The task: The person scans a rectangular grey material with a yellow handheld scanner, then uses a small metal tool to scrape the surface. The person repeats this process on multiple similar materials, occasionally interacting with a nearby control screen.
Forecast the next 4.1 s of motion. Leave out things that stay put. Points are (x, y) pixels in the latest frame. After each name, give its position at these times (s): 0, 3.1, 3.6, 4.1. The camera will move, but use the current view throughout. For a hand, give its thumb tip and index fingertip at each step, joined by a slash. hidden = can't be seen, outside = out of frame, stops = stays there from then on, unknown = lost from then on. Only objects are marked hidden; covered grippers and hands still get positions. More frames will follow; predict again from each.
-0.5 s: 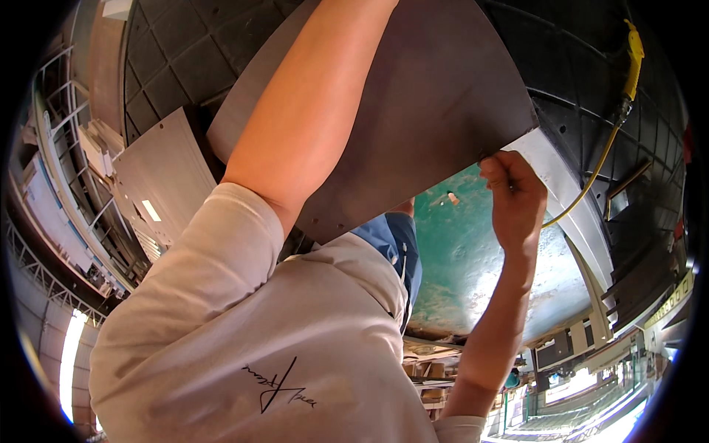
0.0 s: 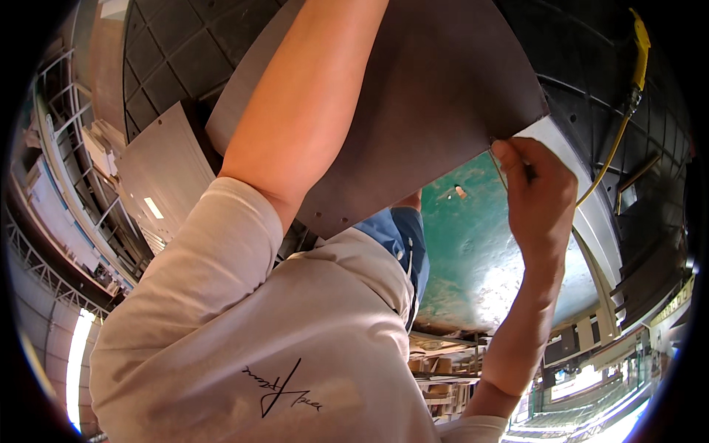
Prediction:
small flat metal scraper: (525, 169) (500, 149) (522, 134) (505, 150)
right hand: (506, 145)/(509, 148) (504, 150)/(505, 146) (528, 142)/(530, 142) (511, 147)/(513, 144)

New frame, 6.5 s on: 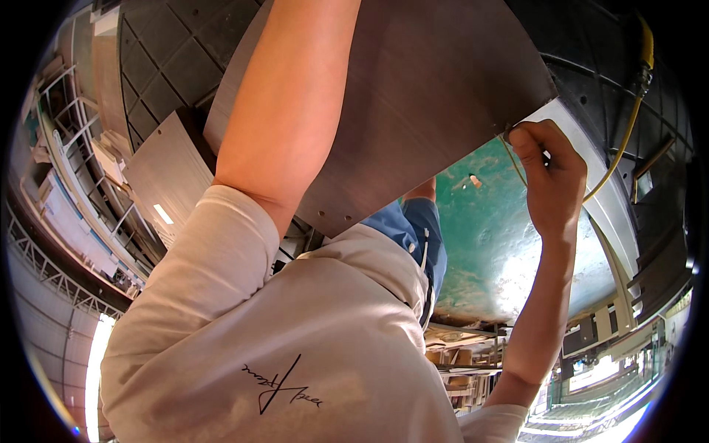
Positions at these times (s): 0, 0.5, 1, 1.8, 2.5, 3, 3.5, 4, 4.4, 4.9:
dark grey-brown rectangular panel: (382, 84) (382, 83) (381, 82) (384, 76) (378, 72) (376, 76) (378, 68) (379, 66) (378, 68) (378, 61)
small flat metal scraper: (511, 133) (509, 139) (532, 117) (535, 141) (513, 142) (505, 155) (502, 147) (502, 146) (508, 154) (501, 152)
right hand: (514, 135)/(516, 132) (514, 144)/(516, 140) (534, 125)/(539, 128) (544, 115)/(529, 116) (528, 123)/(515, 122) (529, 118)/(518, 117) (525, 133)/(515, 121) (522, 120)/(513, 115) (541, 116)/(528, 113) (521, 131)/(511, 128)

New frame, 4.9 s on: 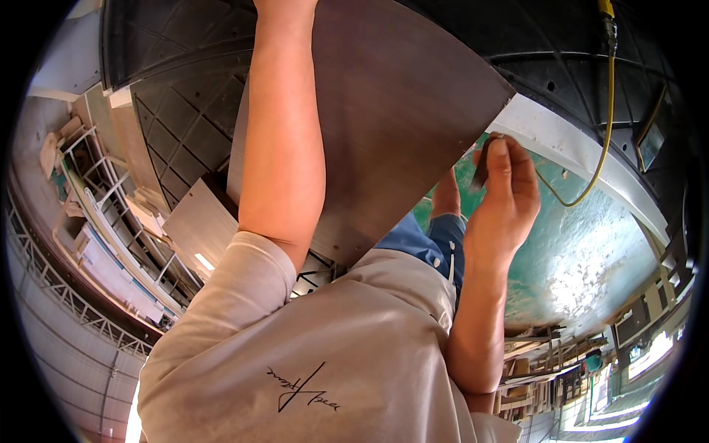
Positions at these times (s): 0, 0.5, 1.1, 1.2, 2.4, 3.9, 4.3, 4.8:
dark grey-brown rectangular panel: (357, 109) (358, 110) (357, 112) (356, 112) (354, 110) (360, 123) (341, 147) (330, 138)
small flat metal scraper: (483, 164) (493, 156) (456, 195) (447, 203) (499, 146) (471, 206) hidden hidden
left hand: outside outside outside outside outside outside outside (333, 200)/(325, 189)
right hand: (496, 139)/(490, 138) (503, 117)/(496, 118) (476, 147)/(470, 155) (468, 159)/(462, 166) (516, 102)/(506, 107) (488, 171)/(484, 170) unknown

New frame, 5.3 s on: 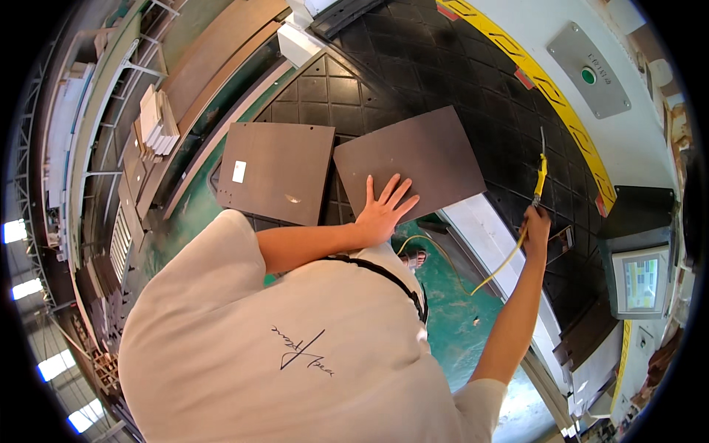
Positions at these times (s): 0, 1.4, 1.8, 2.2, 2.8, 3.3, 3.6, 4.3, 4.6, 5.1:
dark grey-brown rectangular panel: (410, 164) (416, 97) (409, 96) (411, 82) (414, 92) (452, 84) (468, 66) (476, 59) stops
yellow air gun with hose: (542, 177) (465, 237) (459, 139) (450, 189) (421, 125) (505, 256) (510, 251) (548, 190) (563, 149) (500, 262)
left hand: (395, 223)/(418, 197) (373, 75)/(377, 88) (371, 78)/(375, 90) (376, 95)/(378, 103) (401, 147)/(379, 107) (437, 130)/(415, 88) (457, 104)/(435, 64) (477, 88)/(450, 48) (476, 87)/(449, 48) (472, 85)/(446, 46)
right hand: (529, 209)/(531, 205) (465, 247)/(468, 252) (444, 157)/(450, 168) (442, 204)/(451, 214) (421, 141)/(434, 147) (478, 273)/(478, 256) (491, 278)/(491, 243) (516, 208)/(526, 184) (532, 170)/(547, 150) (482, 282)/(472, 272)

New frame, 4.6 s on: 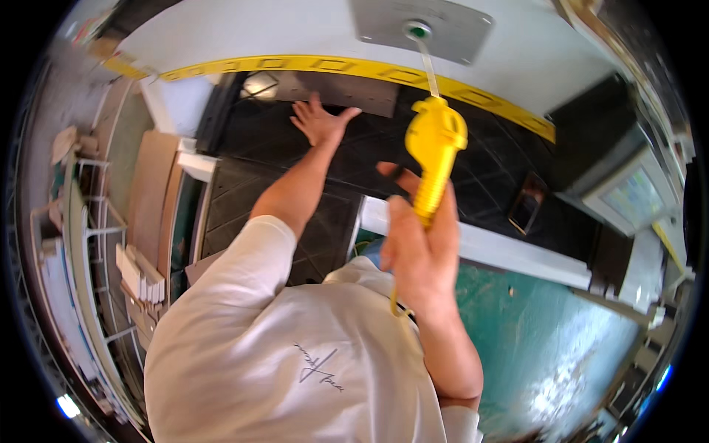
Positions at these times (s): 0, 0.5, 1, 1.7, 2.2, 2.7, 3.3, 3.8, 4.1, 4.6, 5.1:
yellow air gun with hose: (435, 144) (454, 280) (483, 364) (475, 370) (490, 355) (489, 340) (477, 335) stops
left hand: (357, 109)/(312, 91) (353, 110)/(309, 91) (453, 173)/(452, 167) (513, 176)/(500, 175) (512, 176)/(506, 178) (488, 253)/(466, 251) (448, 281)/(430, 275) (442, 273)/(440, 271) (443, 271)/(445, 267) (437, 268)/(440, 265) (426, 260)/(430, 255)
right hand: (402, 205)/(416, 162) (446, 308)/(437, 299) (490, 375)/(479, 364) (465, 388)/(458, 373) (497, 368)/(477, 352) (495, 352)/(468, 350) (489, 342)/(458, 352) (490, 339)/(461, 346) stops

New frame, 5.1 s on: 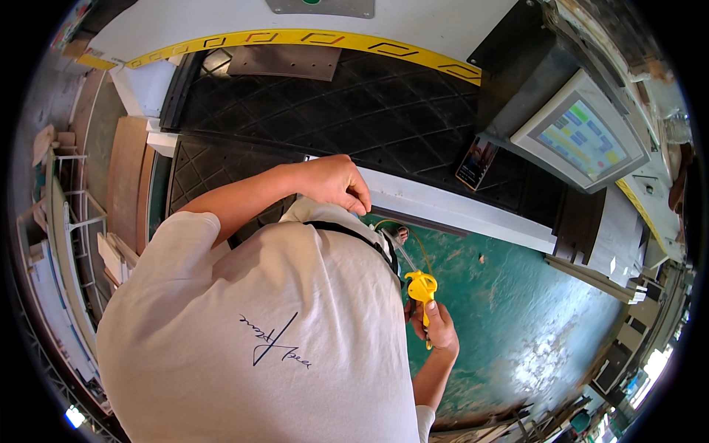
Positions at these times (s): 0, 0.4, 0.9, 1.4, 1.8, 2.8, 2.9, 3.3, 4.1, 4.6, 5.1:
dark grey-brown rectangular panel: (284, 61) (284, 61) (284, 61) (284, 61) (284, 61) (284, 61) (284, 61) (284, 61) (284, 61) (298, 69) (330, 114)
yellow air gun with hose: (422, 289) (428, 322) (447, 328) (455, 348) (424, 337) (429, 330) (429, 329) (436, 330) (423, 316) (427, 205) (372, 159)
left hand: (357, 211)/(363, 207) (333, 155)/(335, 147) (414, 142)/(413, 136) (466, 158)/(461, 147) (460, 164)/(459, 147) (465, 167)/(459, 146) (465, 165)/(458, 147) (466, 162)/(460, 149) (314, 84)/(305, 69) (311, 113)/(298, 82) (273, 119)/(264, 104)
right hand: (431, 298)/(411, 306) (454, 325)/(429, 334) (452, 339)/(431, 345) (454, 358)/(428, 356) (436, 346)/(415, 348) (434, 340)/(415, 344) (434, 340)/(415, 344) (438, 341)/(416, 344) (440, 322)/(418, 331) (435, 218)/(401, 206) (375, 173)/(369, 193)

